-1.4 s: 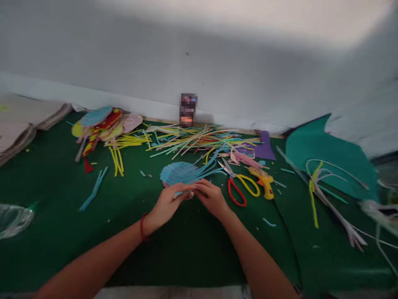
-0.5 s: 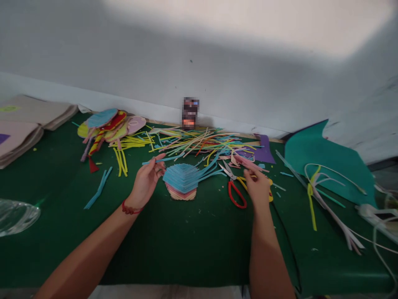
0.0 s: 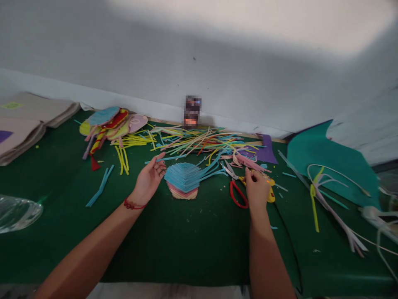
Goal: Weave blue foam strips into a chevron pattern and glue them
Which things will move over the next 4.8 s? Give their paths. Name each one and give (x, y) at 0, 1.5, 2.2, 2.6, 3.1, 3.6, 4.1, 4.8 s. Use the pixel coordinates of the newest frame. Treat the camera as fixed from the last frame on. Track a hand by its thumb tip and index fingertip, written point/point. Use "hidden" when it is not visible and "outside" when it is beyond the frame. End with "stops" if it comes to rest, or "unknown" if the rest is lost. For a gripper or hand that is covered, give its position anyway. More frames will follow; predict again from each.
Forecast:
long blue strip: (173, 157) (186, 174) (191, 184) (188, 187) (187, 189) (188, 190) (190, 188) (192, 182)
left hand: (155, 158)/(163, 153) (167, 165)/(171, 169) (179, 172)/(184, 174) (171, 166)/(173, 168) (171, 174)/(174, 165) (185, 208)/(190, 195) (180, 189)/(187, 186) (189, 192)/(191, 179)
right hand: (247, 169)/(245, 178) (198, 182)/(194, 175) (201, 183)/(198, 184) (197, 187)/(196, 189) (193, 190)/(193, 195) (193, 194)/(192, 196) (197, 188)/(195, 189) (211, 178)/(210, 179)

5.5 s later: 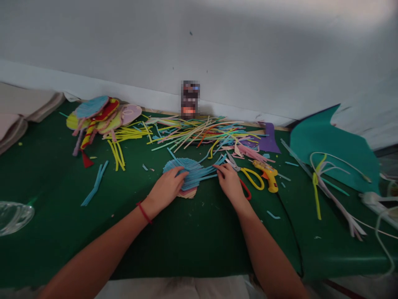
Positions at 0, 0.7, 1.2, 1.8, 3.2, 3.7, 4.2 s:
long blue strip: hidden hidden hidden hidden (186, 117) (195, 117) (193, 177)
left hand: (183, 180)/(188, 174) (171, 170)/(167, 163) (170, 166)/(166, 153) (185, 180)/(187, 170) (164, 107)/(164, 109) (146, 135)/(147, 139) (178, 172)/(176, 173)
right hand: (219, 171)/(212, 166) (217, 173)/(213, 163) (219, 169)/(216, 167) (190, 130)/(187, 126) (192, 125)/(191, 124) (191, 142)/(189, 134) (203, 180)/(200, 174)

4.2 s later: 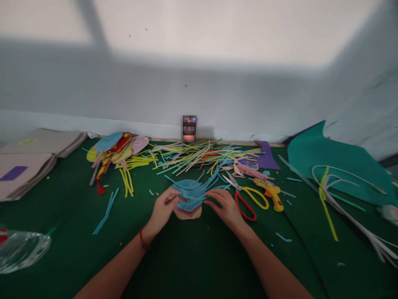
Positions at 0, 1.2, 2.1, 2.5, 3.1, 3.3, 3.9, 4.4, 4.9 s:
long blue strip: (195, 200) (194, 209) (192, 212) stops
left hand: (182, 196)/(180, 197) (183, 225)/(188, 213) (189, 238)/(185, 213) (189, 239)/(185, 213) (189, 238)/(184, 212) stops
right hand: (205, 203)/(202, 196) (198, 213)/(194, 212) (198, 212)/(194, 213) (197, 213)/(194, 215) (197, 212)/(194, 213) (197, 212)/(194, 214) (196, 212)/(193, 213) (194, 214)/(193, 216) (193, 215)/(193, 218)

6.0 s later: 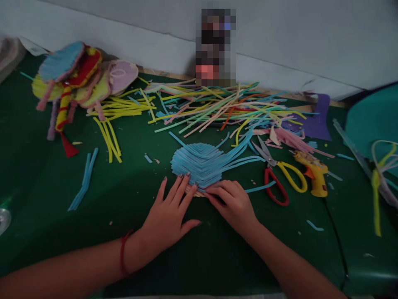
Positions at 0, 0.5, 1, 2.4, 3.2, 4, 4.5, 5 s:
yellow hot glue gun: (315, 169) (315, 169) (315, 169) (315, 169) (315, 169) (315, 169) (315, 169) (290, 169)
long blue strip: (204, 189) (201, 189) (201, 188) (204, 188) (198, 185) (209, 185) stops
left hand: (201, 218)/(197, 185) (201, 217)/(195, 186) (200, 217)/(196, 186) (200, 217)/(200, 188) (200, 219)/(198, 188) (200, 219)/(202, 190) stops
right hand: (209, 194)/(206, 194) (204, 192)/(206, 200) (205, 191)/(206, 197) (211, 192)/(205, 190) (205, 185)/(206, 191) (230, 185)/(217, 185) (309, 169)/(311, 170) unknown

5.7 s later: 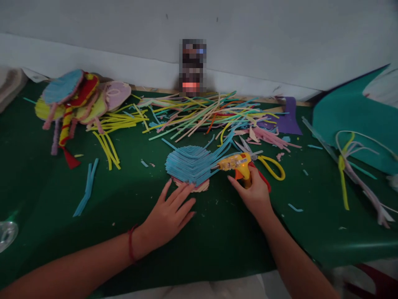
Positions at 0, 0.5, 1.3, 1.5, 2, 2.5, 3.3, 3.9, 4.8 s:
yellow hot glue gun: (238, 163) (231, 172) (226, 175) (225, 175) (226, 174) (232, 173) (240, 171) (203, 173) (197, 173)
left hand: (192, 210)/(195, 201) (190, 182)/(188, 182) (183, 172)/(185, 174) (184, 172)/(185, 174) (184, 172)/(185, 174) (184, 172)/(184, 174) (184, 172)/(184, 171) (180, 167)/(181, 168) (179, 166)/(180, 162)
right hand: (229, 177)/(241, 168) (227, 187)/(236, 171) (228, 188)/(233, 175) (228, 188)/(232, 175) (230, 188)/(232, 174) (236, 186)/(240, 173) (242, 184)/(248, 171) (215, 186)/(215, 169) (210, 185)/(210, 168)

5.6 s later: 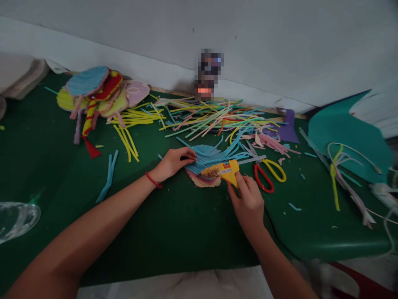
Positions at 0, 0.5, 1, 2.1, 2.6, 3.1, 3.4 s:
yellow hot glue gun: (225, 170) (228, 173) (234, 177) (245, 178) (283, 172) (292, 171) (300, 170)
right hand: (232, 184)/(233, 170) (236, 187)/(237, 173) (240, 191)/(242, 176) (246, 193)/(252, 178) (271, 184)/(289, 178) unknown

